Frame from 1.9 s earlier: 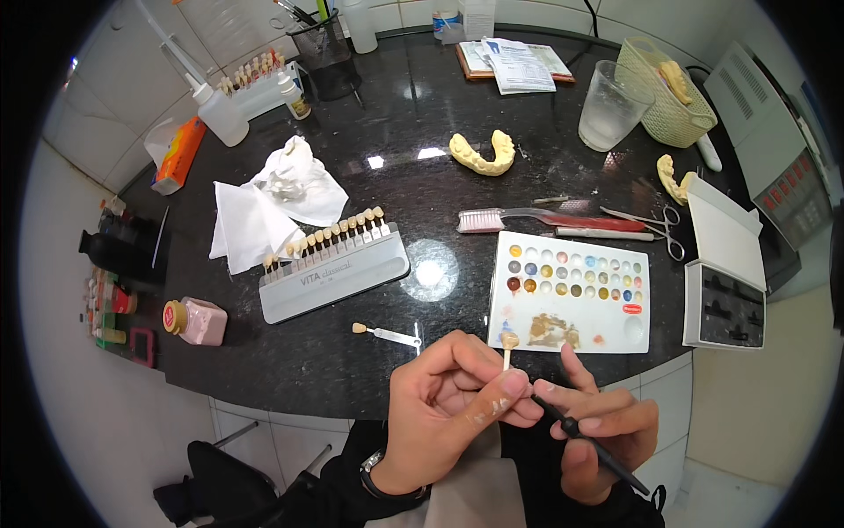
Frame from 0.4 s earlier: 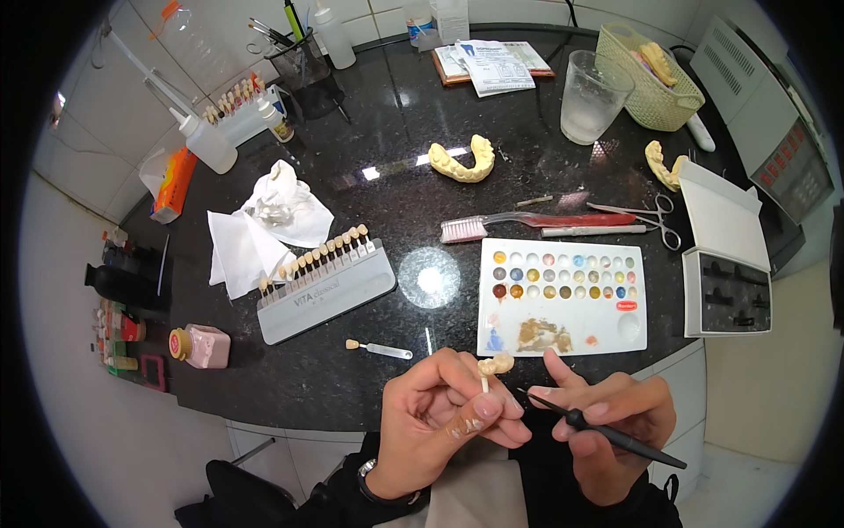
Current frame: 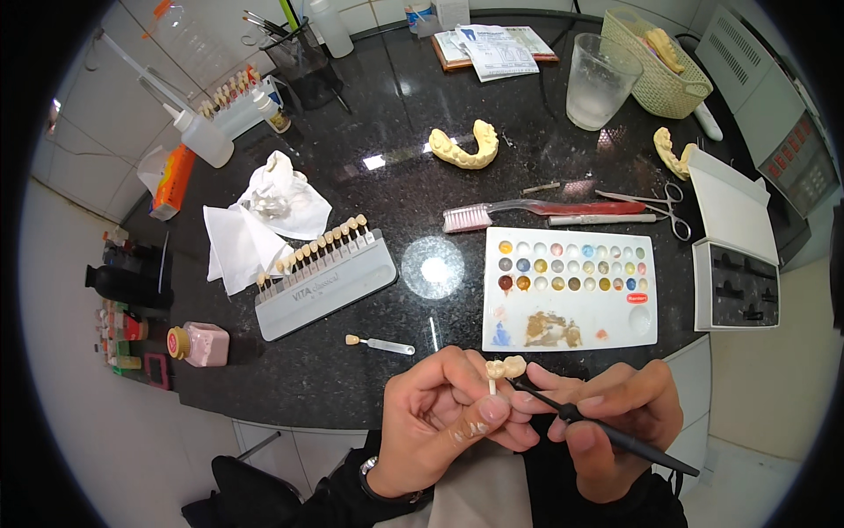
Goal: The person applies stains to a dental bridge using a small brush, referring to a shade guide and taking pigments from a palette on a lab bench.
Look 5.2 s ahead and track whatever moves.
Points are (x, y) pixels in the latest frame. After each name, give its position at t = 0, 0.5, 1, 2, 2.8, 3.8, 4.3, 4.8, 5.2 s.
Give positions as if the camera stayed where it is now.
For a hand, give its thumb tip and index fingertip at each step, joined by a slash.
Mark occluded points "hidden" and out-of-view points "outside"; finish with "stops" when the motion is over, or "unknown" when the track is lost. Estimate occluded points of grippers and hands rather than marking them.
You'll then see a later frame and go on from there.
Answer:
dental bridge on a white peg: (504, 368) (502, 371) (500, 366) (501, 365) (499, 363) (494, 342) stops
black fine-tipped staining brush: (603, 429) (604, 426) (604, 427) (608, 423) (612, 420) (586, 410) (586, 415) (593, 407) (589, 409)
left hand: (500, 395)/(482, 398) (500, 398)/(485, 398) (492, 399)/(482, 401) (502, 387)/(475, 397) (499, 390)/(480, 397) (494, 369)/(476, 386) stops
right hand: (583, 431)/(604, 396) (582, 422)/(603, 393) (562, 426)/(595, 395) (582, 416)/(607, 385) (593, 405)/(607, 383) (552, 403)/(588, 378) (546, 407)/(582, 381) (563, 399)/(597, 374) (560, 402)/(593, 376)

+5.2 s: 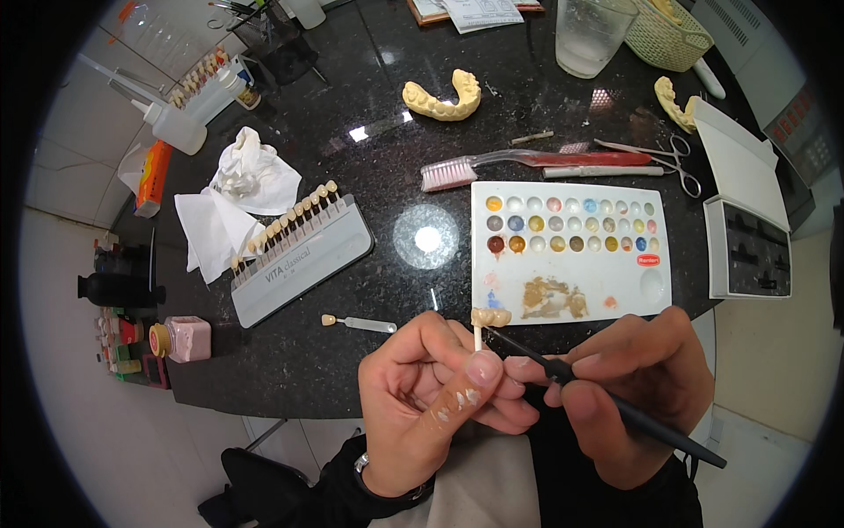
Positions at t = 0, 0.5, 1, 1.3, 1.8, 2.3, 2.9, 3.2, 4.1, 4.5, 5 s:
black fine-tipped staining brush: (604, 399) (608, 403) (609, 402) (609, 401) (612, 394) (610, 398) (613, 399) (606, 398) (572, 452) (613, 410) (605, 398)
right hand: (568, 392)/(607, 357) (570, 389)/(606, 358) (572, 387)/(603, 358) (572, 387)/(605, 361) (580, 376)/(606, 349) (558, 401)/(596, 359) (580, 384)/(610, 354) (577, 383)/(606, 356) (537, 446)/(547, 443) (601, 430)/(626, 377) (552, 401)/(594, 359)

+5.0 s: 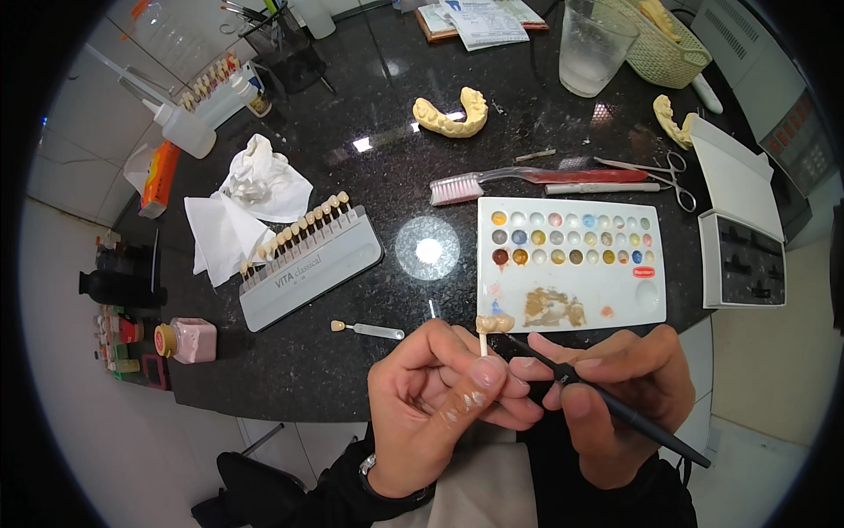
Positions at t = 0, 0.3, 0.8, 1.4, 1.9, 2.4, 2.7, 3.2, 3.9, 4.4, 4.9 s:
black fine-tipped staining brush: (603, 399) (598, 397) (600, 398) (599, 393) (608, 389) (614, 391) (611, 390) (613, 390) (619, 383) (619, 387) (617, 399)
left hand: (481, 366)/(484, 372) (481, 366)/(482, 369) (483, 367)/(483, 371) (483, 368)/(480, 373) (483, 367)/(483, 370) (490, 361)/(478, 373) (492, 360)/(476, 374) (492, 361)/(476, 374) (495, 365)/(476, 374) (501, 368)/(477, 372) (508, 365)/(479, 371)
right hand: (553, 402)/(592, 363) (542, 398)/(576, 361) (549, 399)/(580, 365) (546, 395)/(580, 358) (558, 393)/(592, 356) (567, 387)/(599, 353) (566, 386)/(594, 357) (566, 392)/(593, 360) (584, 385)/(607, 352) (572, 387)/(603, 350) (583, 393)/(614, 362)

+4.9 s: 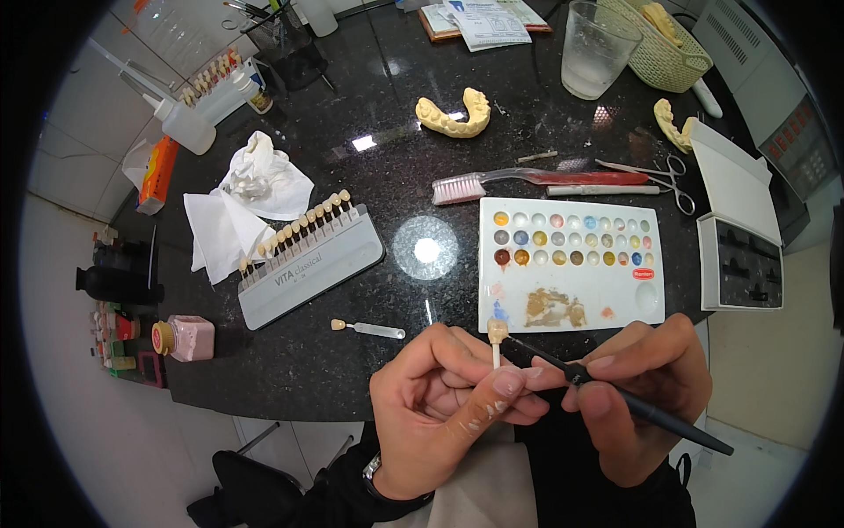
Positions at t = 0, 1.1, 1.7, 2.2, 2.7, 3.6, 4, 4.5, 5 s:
black fine-tipped staining brush: (617, 397) (624, 392) (629, 395) (625, 389) (625, 394) (616, 439) (614, 431) (618, 425) (620, 421)
right hand: (583, 391)/(614, 361) (583, 395)/(612, 361) (585, 399)/(617, 363) (586, 389)/(612, 357) (589, 393)/(614, 360) (597, 444)/(610, 401) (591, 432)/(607, 390) (599, 428)/(610, 382) (609, 420)/(610, 387)

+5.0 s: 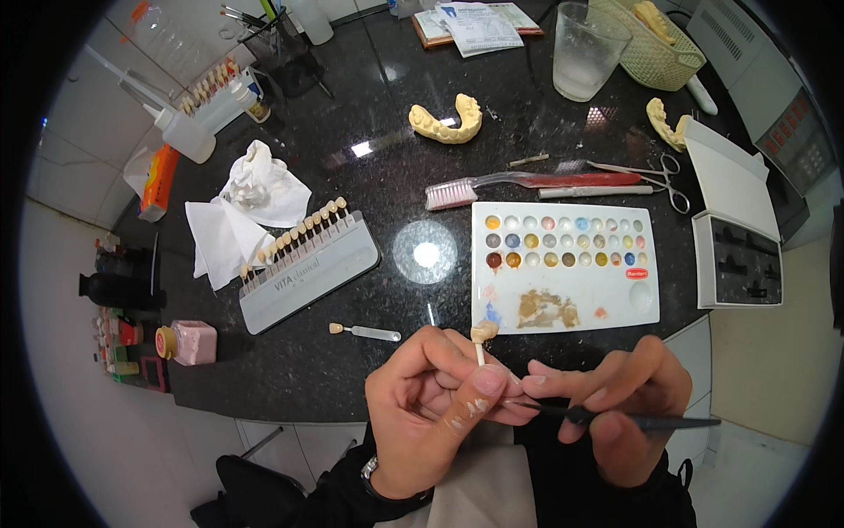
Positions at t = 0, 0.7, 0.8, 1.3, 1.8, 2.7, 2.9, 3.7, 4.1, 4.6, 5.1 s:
black fine-tipped staining brush: (612, 421) (554, 412) (555, 407) (553, 402) (558, 402) (573, 399) (572, 405) (577, 400) (579, 400) (580, 396) (584, 403)
left hand: (488, 376)/(481, 377) (455, 369)/(461, 375) (460, 368)/(463, 372) (465, 371)/(464, 371) (463, 369)/(462, 374) (472, 368)/(470, 374) (470, 369)/(468, 375) (468, 364)/(465, 373) (472, 358)/(465, 372) (472, 358)/(465, 372) (467, 368)/(471, 373)
right hand: (600, 420)/(602, 387) (510, 419)/(537, 396) (510, 419)/(536, 396) (512, 412)/(536, 390) (516, 415)/(559, 382) (530, 405)/(566, 374) (525, 412)/(559, 388) (534, 408)/(578, 371) (536, 408)/(578, 375) (540, 404)/(578, 368) (543, 401)/(580, 372)

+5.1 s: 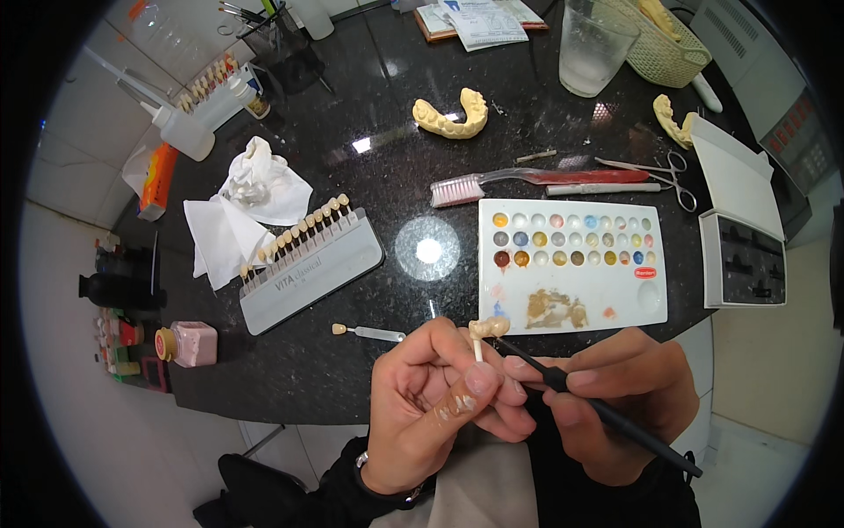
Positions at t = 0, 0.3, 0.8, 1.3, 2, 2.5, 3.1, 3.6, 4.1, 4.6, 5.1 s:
dental bridge on a white peg: (487, 329) (488, 330) (487, 333) (508, 369) (510, 387) (514, 412) (513, 470) (491, 456) (490, 453) (500, 449) (501, 447)
black fine-tipped staining brush: (595, 407) (595, 411) (602, 405) (603, 467) (593, 482) (625, 473) (698, 449) (653, 456) (651, 462) (653, 484) (653, 481)
left hand: (475, 371)/(478, 376) (476, 373)/(479, 378) (476, 372)/(479, 377) (497, 395)/(498, 381) (502, 404)/(502, 390) (515, 419)/(500, 395) (503, 438)/(521, 418) (482, 414)/(493, 401) (483, 410)/(491, 399) (473, 420)/(491, 395) (465, 422)/(491, 395)
right hand: (553, 405)/(591, 375) (555, 411)/(592, 379) (550, 417)/(584, 373) (583, 476)/(609, 424) (566, 485)/(601, 433) (627, 483)/(632, 429) (673, 477)/(675, 415) (628, 471)/(625, 428) (622, 478)/(624, 431) (597, 489)/(623, 448) (592, 486)/(616, 452)

